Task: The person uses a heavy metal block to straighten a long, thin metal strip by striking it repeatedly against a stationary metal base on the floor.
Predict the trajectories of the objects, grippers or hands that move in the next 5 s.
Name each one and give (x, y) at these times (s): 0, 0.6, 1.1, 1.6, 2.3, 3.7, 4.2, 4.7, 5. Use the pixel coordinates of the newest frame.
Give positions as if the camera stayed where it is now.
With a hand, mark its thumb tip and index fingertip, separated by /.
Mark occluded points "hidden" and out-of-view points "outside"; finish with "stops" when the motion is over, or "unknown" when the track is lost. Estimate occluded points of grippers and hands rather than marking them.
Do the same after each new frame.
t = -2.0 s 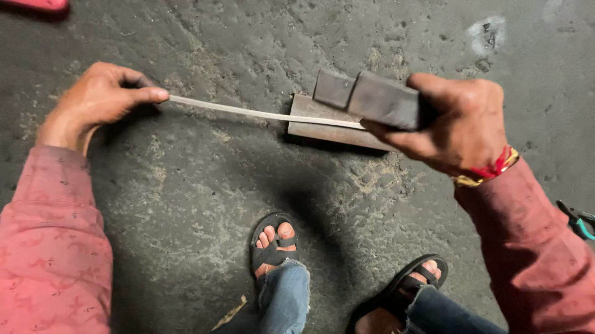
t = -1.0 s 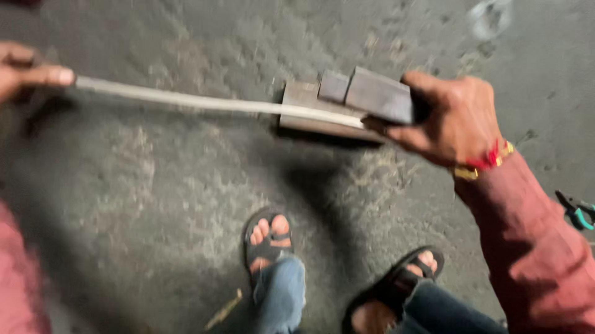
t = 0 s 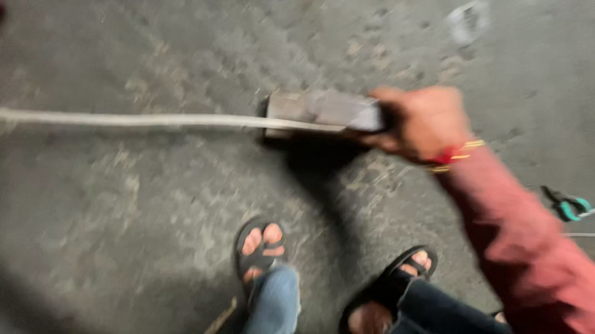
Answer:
long thin metal strip: (163, 120) (163, 111) (168, 110) (174, 110) (161, 113) (161, 111) (174, 114) (205, 106) (195, 107)
heavy metal channel block: (349, 111) (365, 112) (388, 99) (391, 96) (355, 97) (323, 120) (396, 82) (401, 83) (324, 112)
right hand: (358, 138)/(368, 105) (367, 138)/(385, 111) (382, 131)/(397, 104) (385, 122)/(420, 104) (354, 120)/(387, 105) (332, 136)/(345, 115) (387, 106)/(411, 88) (390, 116)/(414, 93) (332, 130)/(344, 105)

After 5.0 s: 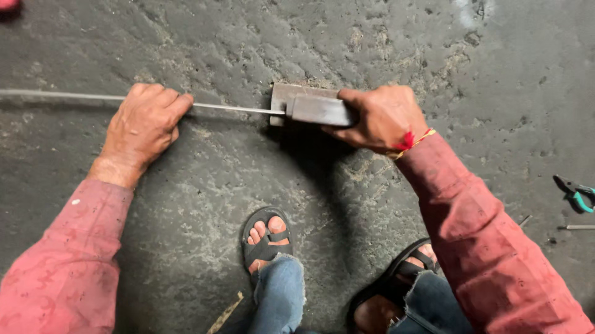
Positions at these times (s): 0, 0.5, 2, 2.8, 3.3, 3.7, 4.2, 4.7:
long thin metal strip: (197, 105) (195, 105) (181, 101) (182, 99) (192, 95) (197, 100) (252, 90) (256, 104)
heavy metal channel block: (324, 110) (316, 121) (331, 118) (341, 109) (336, 105) (372, 80) (373, 82) (342, 106)
left hand: (174, 116)/(190, 102) (170, 115)/(186, 103) (157, 111)/(170, 95) (175, 110)/(175, 96) (175, 103)/(184, 91) (179, 104)/(190, 93) (228, 107)/(236, 100) (196, 93)/(190, 87)
right hand: (333, 129)/(345, 103) (332, 138)/(339, 111) (347, 132)/(357, 108) (345, 134)/(364, 107) (347, 122)/(370, 103) (373, 111)/(393, 82) (374, 120)/(391, 85) (349, 131)/(368, 103)

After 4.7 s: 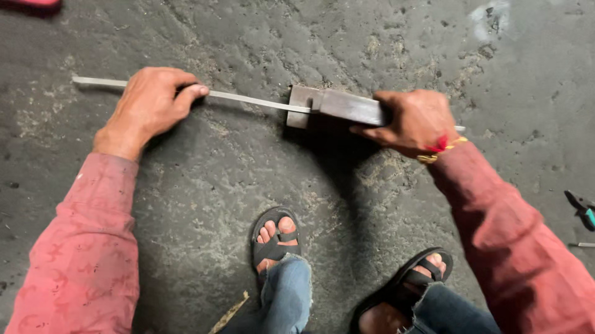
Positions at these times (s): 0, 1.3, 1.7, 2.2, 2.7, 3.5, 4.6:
long thin metal strip: (268, 104) (282, 100) (278, 104) (262, 105) (265, 105) (350, 112) (168, 83)
heavy metal channel block: (351, 108) (326, 109) (347, 82) (425, 75) (409, 103) (525, 112) (366, 99)
left hand: (212, 91)/(206, 85) (223, 107)/(233, 99) (213, 108)/(224, 98) (198, 107)/(211, 96) (203, 105)/(205, 98) (339, 113)/(339, 109) (200, 83)/(193, 83)
right hand: (358, 132)/(377, 106) (338, 122)/(356, 101) (350, 111)/(368, 84) (413, 110)/(429, 83) (412, 127)/(428, 98) (502, 139)/(527, 120) (376, 133)/(403, 103)

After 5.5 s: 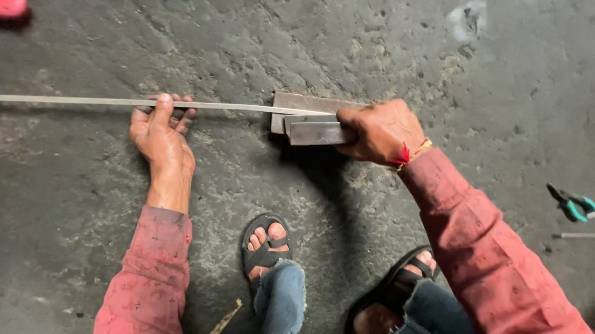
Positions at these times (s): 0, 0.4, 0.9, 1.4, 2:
long thin metal strip: (181, 104) (221, 97) (239, 105) (261, 101) (254, 98)
heavy metal channel block: (322, 131) (352, 94) (326, 110) (367, 93) (329, 97)
left hand: (169, 95)/(164, 94) (205, 94)/(202, 95) (200, 93)/(191, 95) (244, 105)/(246, 102) (232, 107)/(239, 103)
right hand: (345, 146)/(355, 120) (364, 124)/(391, 103) (338, 130)/(353, 107) (367, 119)/(387, 93) (344, 116)/(364, 96)

